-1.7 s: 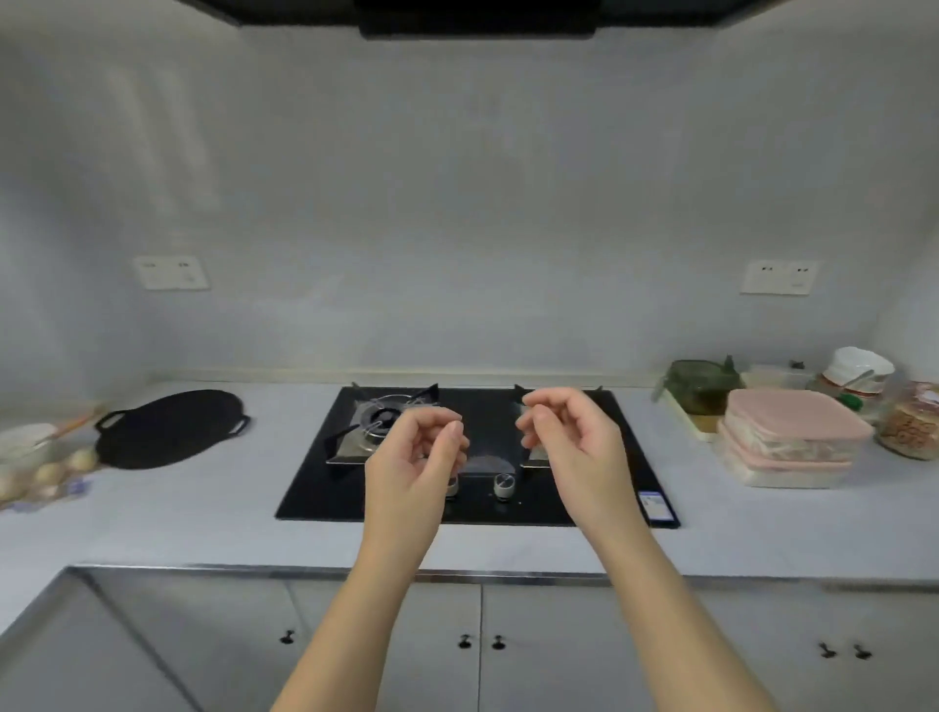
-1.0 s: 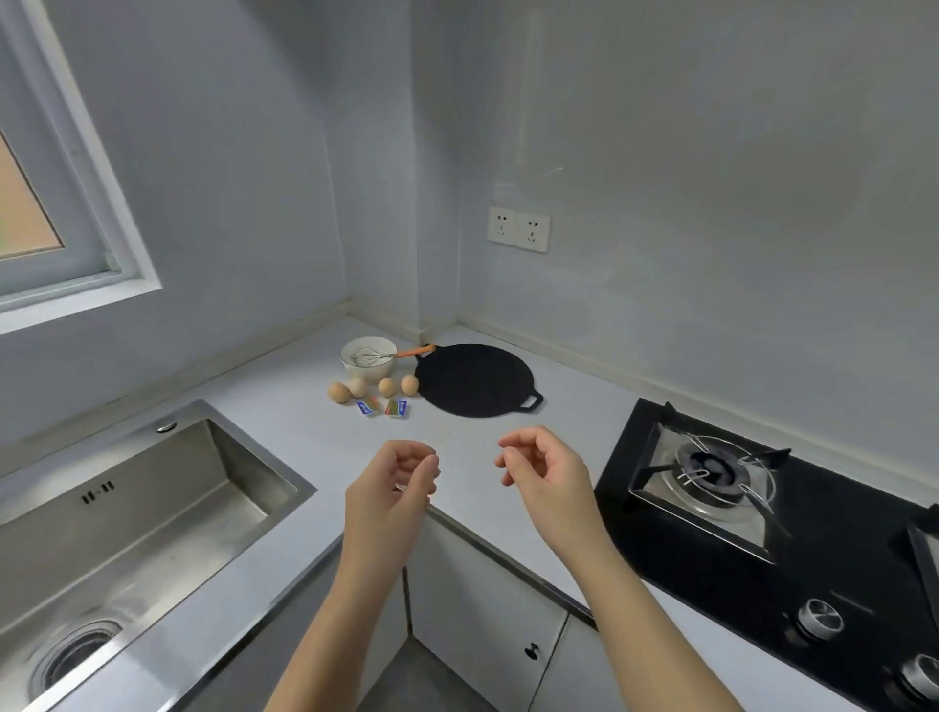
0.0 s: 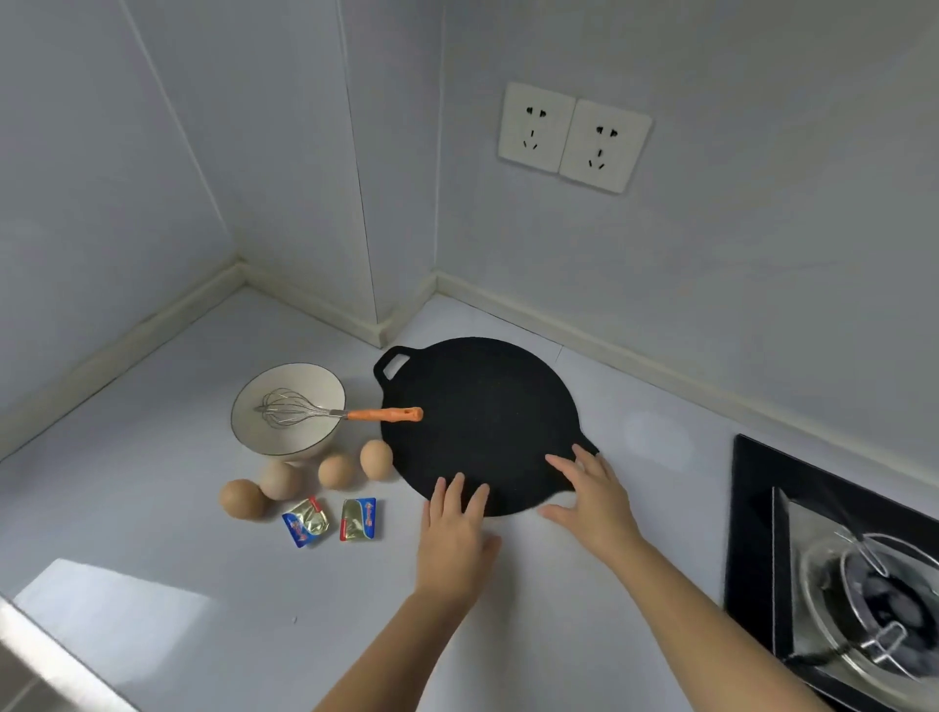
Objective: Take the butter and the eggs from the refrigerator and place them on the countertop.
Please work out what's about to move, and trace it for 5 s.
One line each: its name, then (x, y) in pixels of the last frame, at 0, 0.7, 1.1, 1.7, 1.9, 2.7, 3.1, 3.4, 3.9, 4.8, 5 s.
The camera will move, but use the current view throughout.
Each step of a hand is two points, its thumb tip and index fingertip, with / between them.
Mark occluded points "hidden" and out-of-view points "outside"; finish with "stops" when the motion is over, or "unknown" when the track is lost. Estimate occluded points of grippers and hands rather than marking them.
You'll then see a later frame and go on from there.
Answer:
brown egg: (242, 499) (242, 499) (242, 499) (242, 499) (242, 499) (246, 501) (429, 511) (587, 478) (681, 422) (706, 411) (704, 410)
brown egg: (377, 460) (377, 460) (377, 460) (377, 460) (377, 460) (380, 475) (491, 492) (655, 488) (714, 430) (727, 419) (726, 420)
black griddle pan: (481, 424) (485, 401) stops
left hand: (491, 524)/(483, 475) (498, 478)/(494, 447) (504, 466)/(498, 442) (423, 522)/(413, 500) (347, 513)/(331, 496) (258, 509)/(234, 484) (437, 533)/(438, 488) (588, 492)/(595, 446) (676, 430)/(686, 397) (698, 419)/(702, 405) (695, 423)/(701, 400)
right hand: (540, 503)/(551, 452) (557, 459)/(557, 428) (563, 448)/(562, 420) (477, 480)/(470, 446) (402, 488)/(398, 441) (370, 490)/(370, 449) (477, 508)/(484, 467) (641, 500)/(651, 464) (713, 433)/(713, 413) (729, 421)/(738, 416) (723, 424)/(736, 409)

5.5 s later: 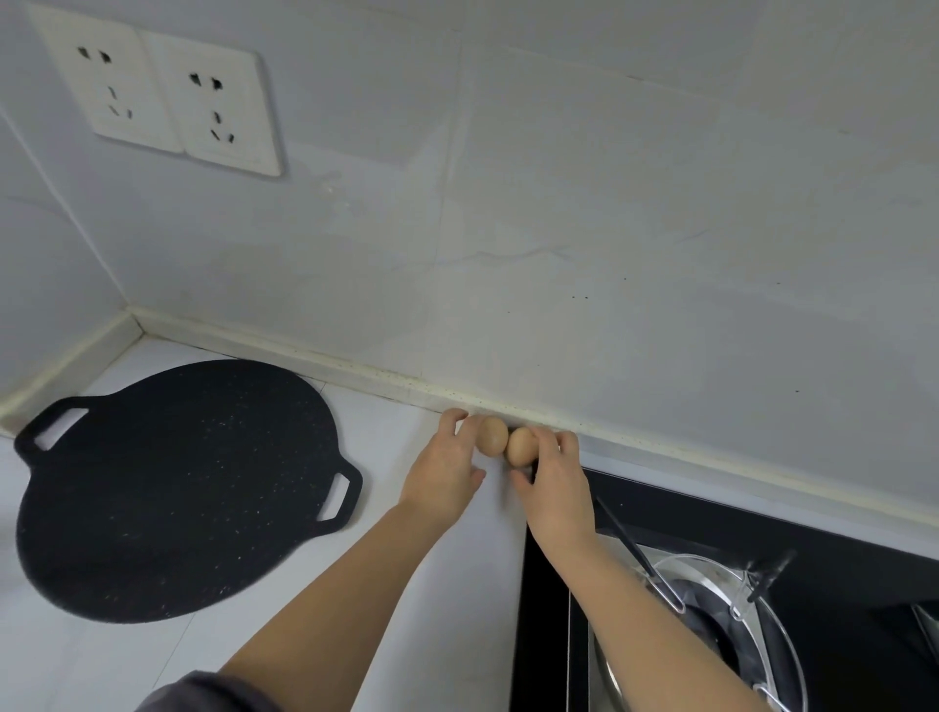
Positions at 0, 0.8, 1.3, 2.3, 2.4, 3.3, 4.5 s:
pale egg: outside outside outside (67, 667) (172, 628) (414, 456) (430, 421)
brown egg: outside outside outside (191, 620) (265, 596) (444, 458) (461, 429)
left hand: (471, 466)/(477, 417) outside outside (80, 694)/(59, 622) (183, 652)/(164, 581) (416, 466)/(412, 425) (434, 438)/(428, 413)
right hand: (520, 467)/(525, 440) (101, 643)/(108, 605) outside (169, 641)/(181, 572) (254, 615)/(247, 555) (438, 468)/(443, 459) (456, 443)/(460, 434)

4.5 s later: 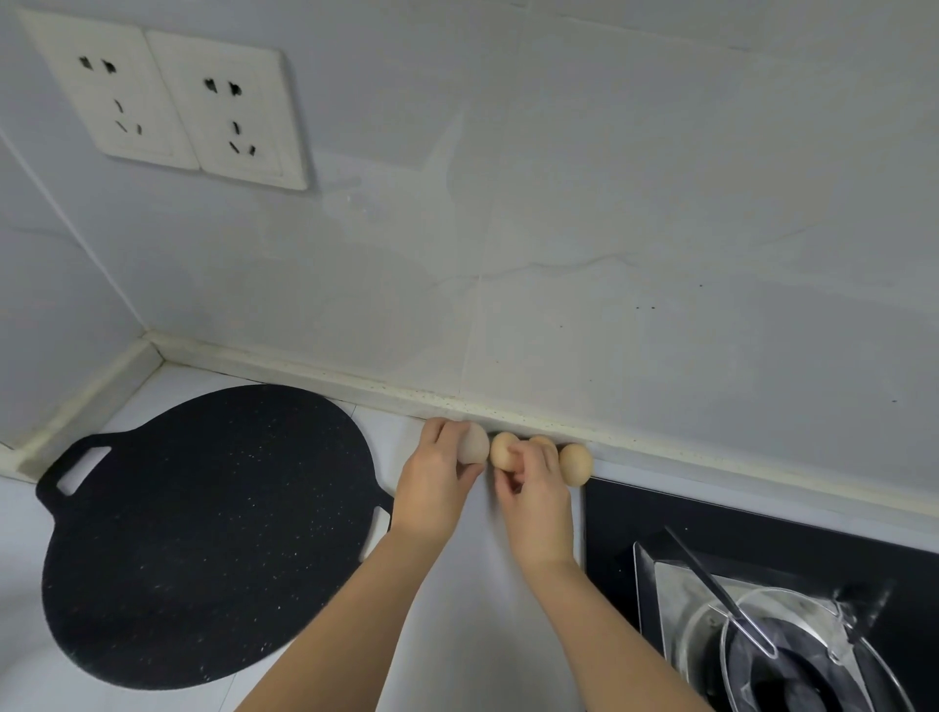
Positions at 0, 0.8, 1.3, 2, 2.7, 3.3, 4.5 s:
foil butter packet: outside outside outside outside outside outside (491, 521)
foil butter packet: outside outside outside outside outside outside (526, 532)
left hand: (476, 462)/(468, 434) (471, 458)/(467, 430) (472, 459)/(465, 427) (283, 697)/(257, 624) outside outside (489, 531)/(492, 499)
right hand: (501, 467)/(505, 457) (498, 463)/(504, 452) (504, 469)/(510, 466) (382, 638)/(381, 620) outside outside (520, 543)/(518, 518)

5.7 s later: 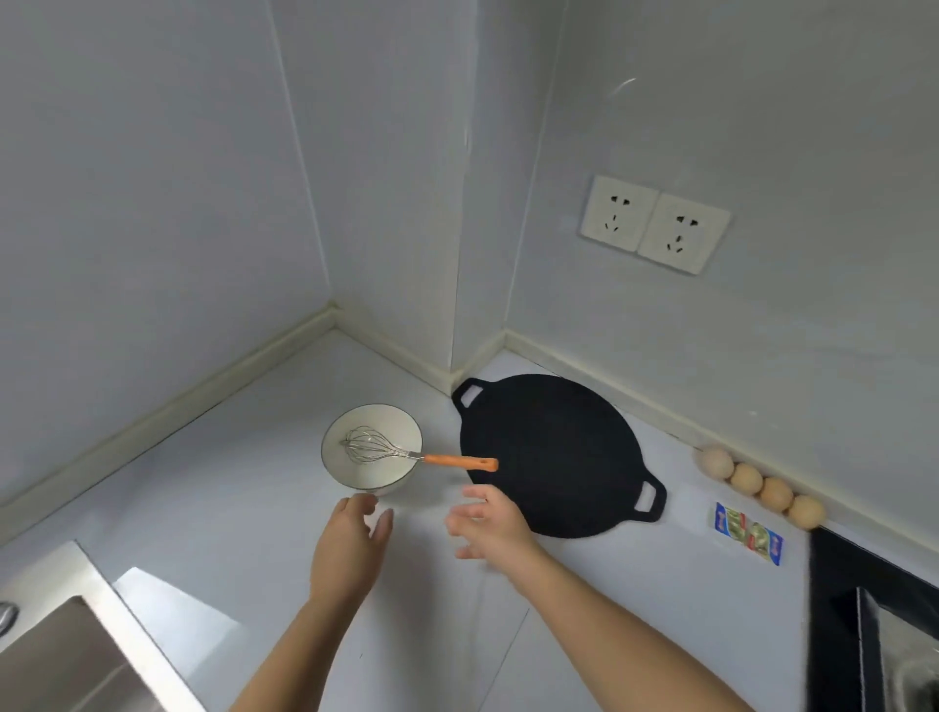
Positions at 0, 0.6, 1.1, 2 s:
white bowl: (371, 448) (387, 454) (627, 531) (745, 649)
orange-handled whisk: (418, 457) (442, 463) (695, 554) (829, 693)
left hand: (386, 512)/(378, 504) (355, 483)/(368, 463) (579, 540)/(595, 518) (716, 672)/(671, 636)
right hand: (448, 517)/(459, 491) (466, 454)/(460, 455) (731, 560)/(712, 562) (854, 707)/(830, 696)

